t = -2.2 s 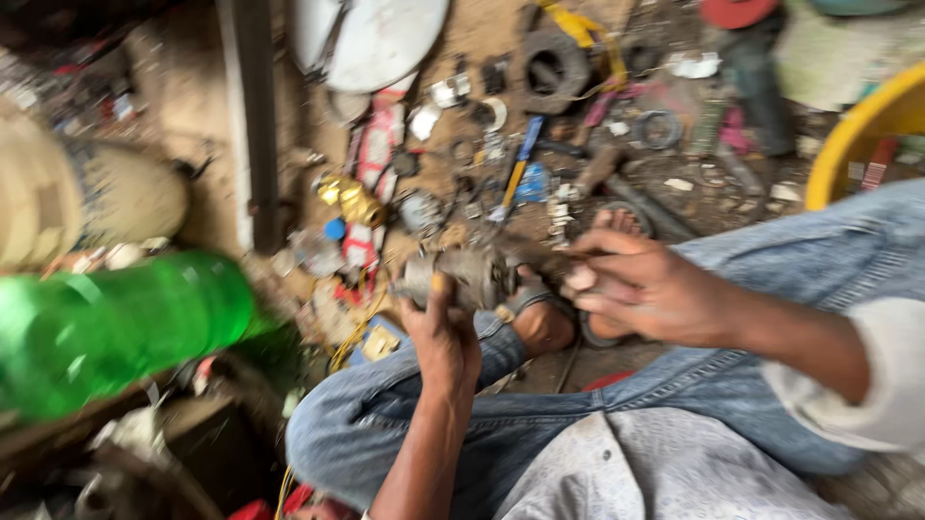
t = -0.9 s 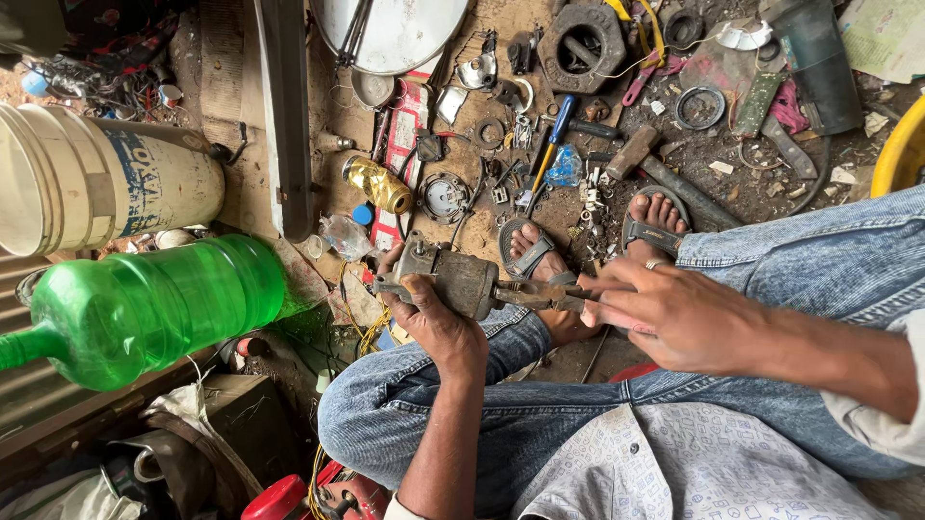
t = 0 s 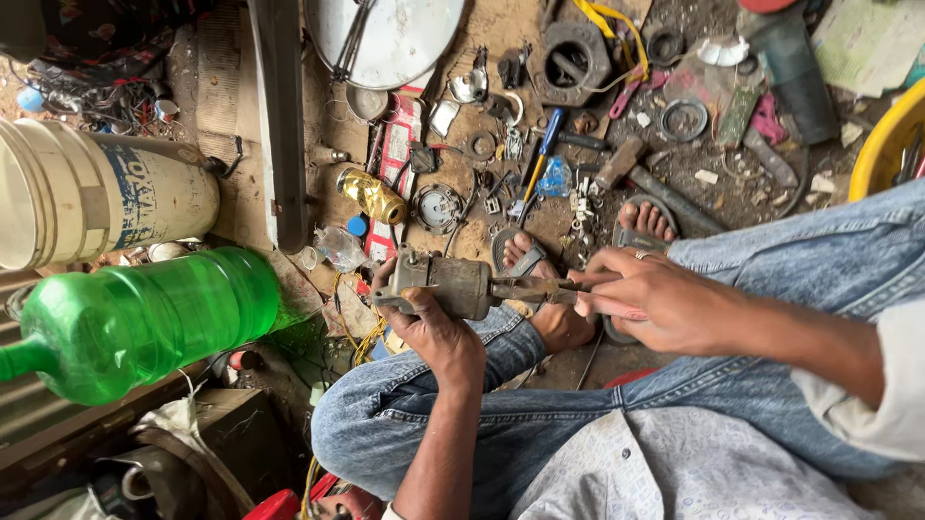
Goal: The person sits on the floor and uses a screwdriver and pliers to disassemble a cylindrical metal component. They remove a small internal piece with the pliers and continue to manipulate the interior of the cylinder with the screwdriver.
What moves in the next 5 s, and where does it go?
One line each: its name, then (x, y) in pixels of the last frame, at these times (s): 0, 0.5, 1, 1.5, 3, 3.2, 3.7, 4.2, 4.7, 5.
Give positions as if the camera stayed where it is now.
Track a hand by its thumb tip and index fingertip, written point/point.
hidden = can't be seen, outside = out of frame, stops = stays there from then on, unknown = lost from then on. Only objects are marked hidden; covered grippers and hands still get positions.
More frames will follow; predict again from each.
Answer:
cup-shaped metal end housing: (410, 279) (404, 282) (411, 282) (410, 278) (417, 277) (423, 275) (478, 276) stops
cylindrical metal motor body: (461, 287) (455, 288) (462, 286) (458, 283) (463, 282) (470, 279) (528, 278) stops
red-handled pliers: (569, 292) (561, 283) (566, 282) (566, 274) (571, 267) (572, 244) (563, 244) (564, 234) (571, 228) (557, 268)
left hand: (408, 300)/(393, 266) (410, 299)/(390, 266) (418, 301)/(398, 266) (413, 298)/(394, 268) (415, 282)/(406, 265) (421, 275)/(418, 262) (520, 283)/(458, 254) (529, 286)/(455, 247) (531, 287)/(461, 248) (523, 288)/(475, 248)
right hand: (614, 322)/(581, 307) (592, 304)/(581, 288) (605, 293)/(599, 293) (592, 298)/(595, 279) (588, 292)/(590, 257) (587, 276)/(596, 265) (561, 277)/(567, 262) (565, 274)/(570, 258) (568, 281)/(574, 263) (567, 298)/(577, 279)

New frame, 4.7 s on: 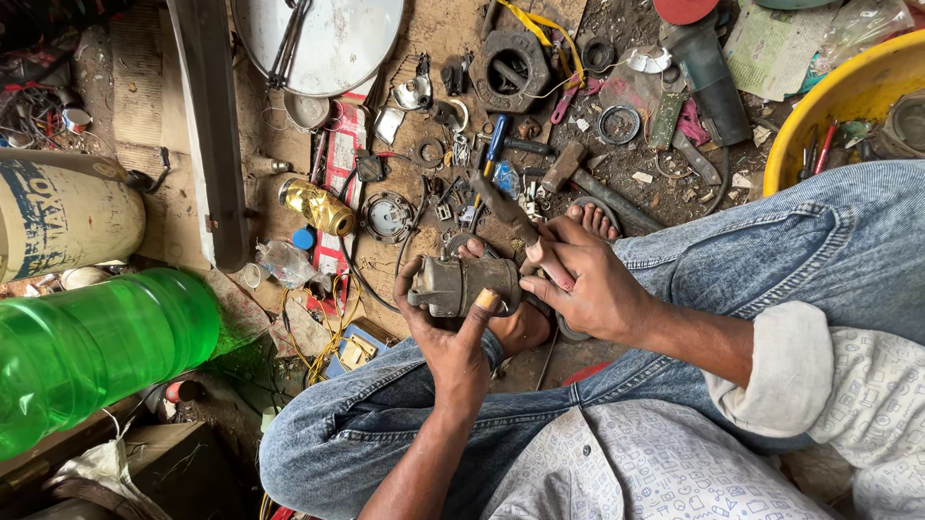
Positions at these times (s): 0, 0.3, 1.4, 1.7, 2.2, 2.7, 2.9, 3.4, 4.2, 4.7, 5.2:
cup-shaped metal end housing: (439, 287) (440, 285) (437, 288) (444, 289) (439, 290) (441, 292) (442, 292) (440, 292) (362, 293) (385, 288) (412, 295)
cylindrical metal motor body: (490, 285) (490, 285) (487, 292) (495, 287) (491, 288) (494, 289) (494, 289) (493, 289) (411, 280) (435, 277) (455, 292)
red-handled pliers: (526, 234) (515, 275) (515, 263) (528, 247) (536, 230) (541, 225) (534, 242) (533, 239) (548, 219) (525, 169) (590, 180)
left hand: (491, 296)/(417, 260) (483, 297)/(433, 260) (475, 294)/(420, 261) (493, 299)/(426, 261) (487, 298)/(420, 261) (487, 301)/(417, 264) (489, 301)/(417, 265) (489, 300)/(417, 263) (387, 287)/(344, 271) (391, 284)/(371, 263) (379, 298)/(399, 261)
right hand: (527, 286)/(532, 268) (527, 303)/(536, 284) (527, 299)/(534, 280) (524, 283)/(534, 275) (525, 293)/(532, 272) (532, 287)/(536, 272) (528, 289)/(531, 279) (527, 295)/(530, 277) (546, 277)/(550, 259) (548, 190)/(537, 169) (475, 307)/(445, 240)

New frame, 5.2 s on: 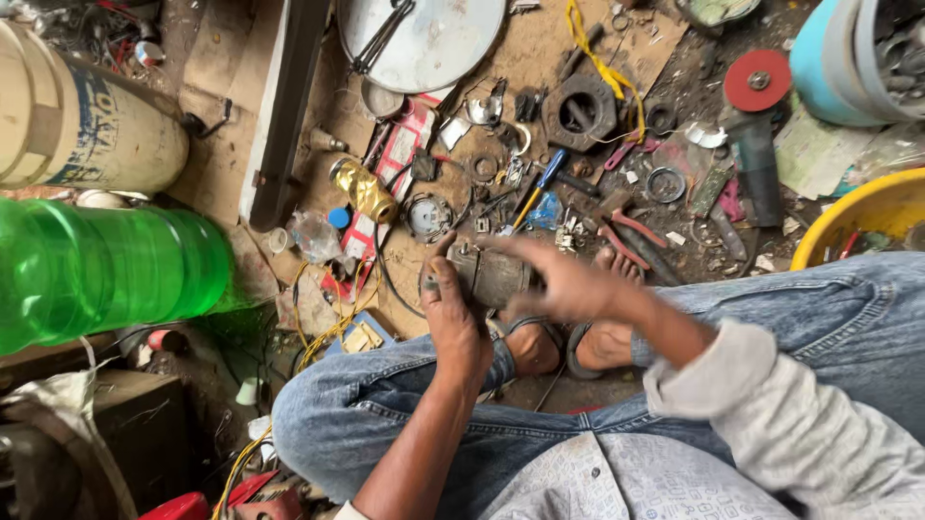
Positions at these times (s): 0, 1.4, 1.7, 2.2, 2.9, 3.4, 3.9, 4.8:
cup-shaped metal end housing: (460, 270) (486, 286) (489, 283) (410, 292) (446, 297) (449, 302) (460, 309) (483, 313)
cylindrical metal motor body: (500, 277) (589, 273) (563, 261) (541, 275) stops
black-handled screwdriver: (575, 183) (575, 183) (575, 183) (575, 183) (576, 237) (576, 297) (546, 328) (557, 339)
left hand: (434, 263)/(453, 239) (428, 269)/(509, 253) (424, 264)/(497, 252) (335, 277)/(411, 248) (403, 272)/(440, 253) (415, 266)/(444, 269) (415, 275)/(471, 280) (459, 283)/(502, 293)
right hand: (508, 300)/(493, 234) (576, 300)/(596, 247) (555, 282)/(581, 257) (551, 212)/(559, 209) (586, 177)/(590, 171) (592, 314)/(557, 284) (552, 348)/(522, 306) (538, 350)/(524, 327)

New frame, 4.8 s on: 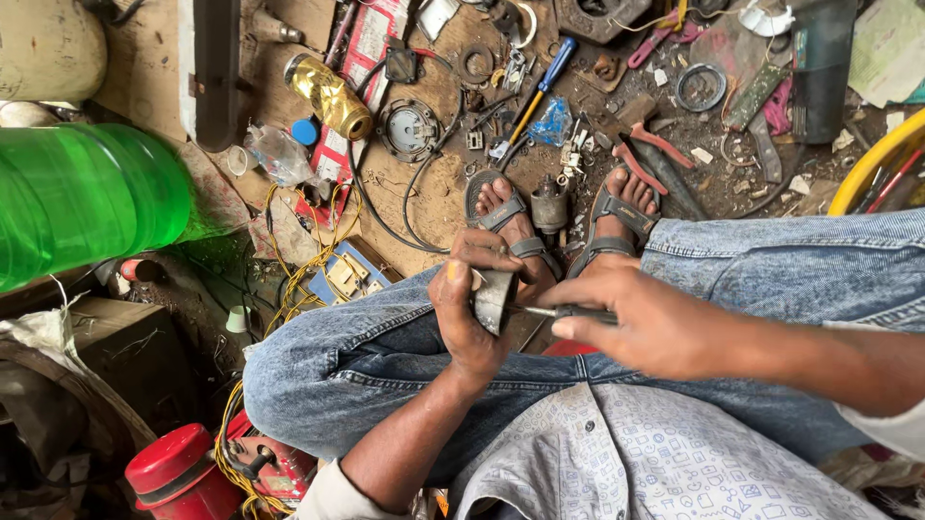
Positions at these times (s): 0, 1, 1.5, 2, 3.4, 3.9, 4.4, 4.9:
cup-shaped metal end housing: (493, 299) (517, 281) (536, 296) (542, 295) (534, 284) stops
black-handled screwdriver: (575, 313) (596, 296) (561, 299) (574, 299) (584, 292) stops
left hand: (464, 267)/(514, 268) (466, 238)/(520, 243) (486, 241)/(539, 236) (495, 243)/(545, 240) (485, 242)/(530, 234) (483, 243)/(524, 232) stops
right hand: (556, 336)/(538, 302) (590, 320)/(587, 290) (595, 342)/(582, 291) (604, 351)/(582, 324) (602, 346)/(577, 280) (620, 321)/(588, 283) (589, 342)/(575, 278) (603, 331)/(564, 296)

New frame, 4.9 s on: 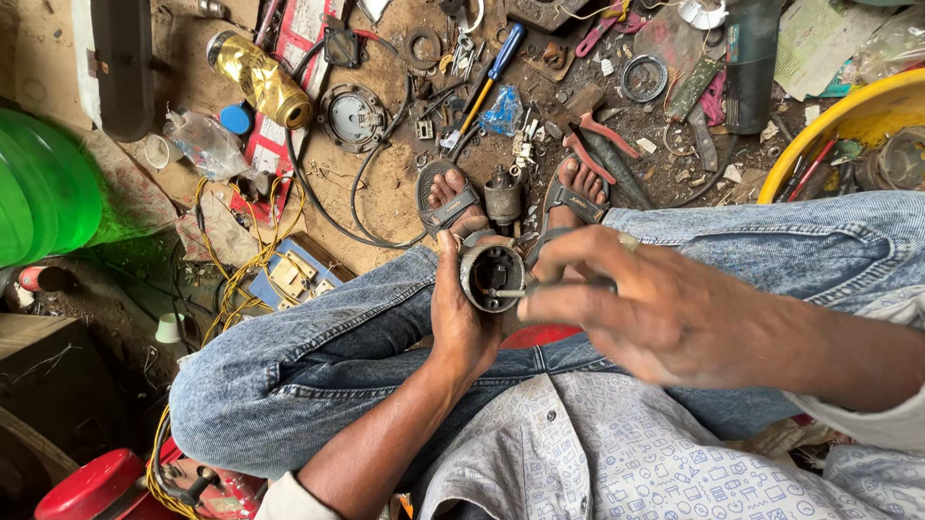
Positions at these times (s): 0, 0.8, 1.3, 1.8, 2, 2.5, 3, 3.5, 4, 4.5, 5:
cup-shaped metal end housing: (493, 276) (495, 274) (491, 274) (492, 272) (484, 270) (486, 271) (493, 275) (400, 231) (415, 251) (409, 243) (324, 284)
black-handled screwdriver: (543, 290) (531, 296) (547, 290) (541, 291) (542, 285) (583, 247) (578, 254) (568, 219) (543, 173) (470, 157) (532, 90)
small copper-colored internal piece: hidden hidden hidden hidden hidden (497, 263) (505, 264) (512, 209) hidden hidden hidden
left hand: (438, 237)/(482, 222) (438, 236)/(483, 221) (436, 237)/(479, 220) (433, 235)/(480, 222) (428, 234)/(486, 229) (430, 228)/(488, 224) (437, 234)/(485, 223) (342, 224)/(376, 203) (400, 230)/(397, 215) (363, 229)/(378, 203) (235, 273)/(291, 227)
right hand: (570, 326)/(530, 293) (574, 350)/(537, 296) (571, 334)/(537, 274) (584, 341)/(549, 286) (577, 318)/(541, 263) (588, 281)/(583, 223) (544, 279)/(553, 257) (522, 232)/(532, 209) (528, 184)/(529, 174) (461, 168)/(460, 161) (528, 125)/(520, 99)

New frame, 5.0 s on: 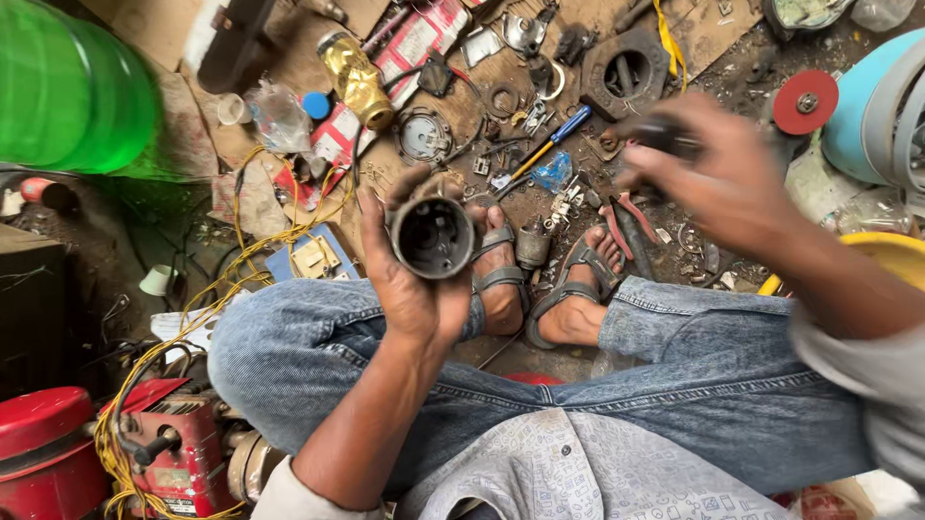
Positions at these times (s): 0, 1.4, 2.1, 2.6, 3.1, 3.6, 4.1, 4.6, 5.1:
cup-shaped metal end housing: (432, 237) (556, 320) (540, 301) (549, 310) (552, 319) (553, 322) (549, 316) (549, 318) (538, 330)
black-handled screwdriver: (653, 134) (600, 277) (625, 309) (596, 322) (641, 305) (622, 301) (614, 332) (611, 341) (596, 323)
left hand: (365, 202)/(425, 180) (528, 259)/(563, 271) (512, 257)/(545, 278) (531, 273)/(550, 291) (526, 262)/(564, 284) (528, 263)/(564, 287) (546, 272)/(556, 279) (548, 278)/(554, 302) (532, 282)/(545, 299)
right hand: (644, 159)/(637, 141) (730, 281)/(677, 311) (623, 329)/(595, 288) (625, 350)/(593, 310) (639, 334)/(638, 291) (637, 337)/(634, 293) (613, 351)/(596, 318) (600, 354)/(581, 327) (621, 348)/(585, 309)

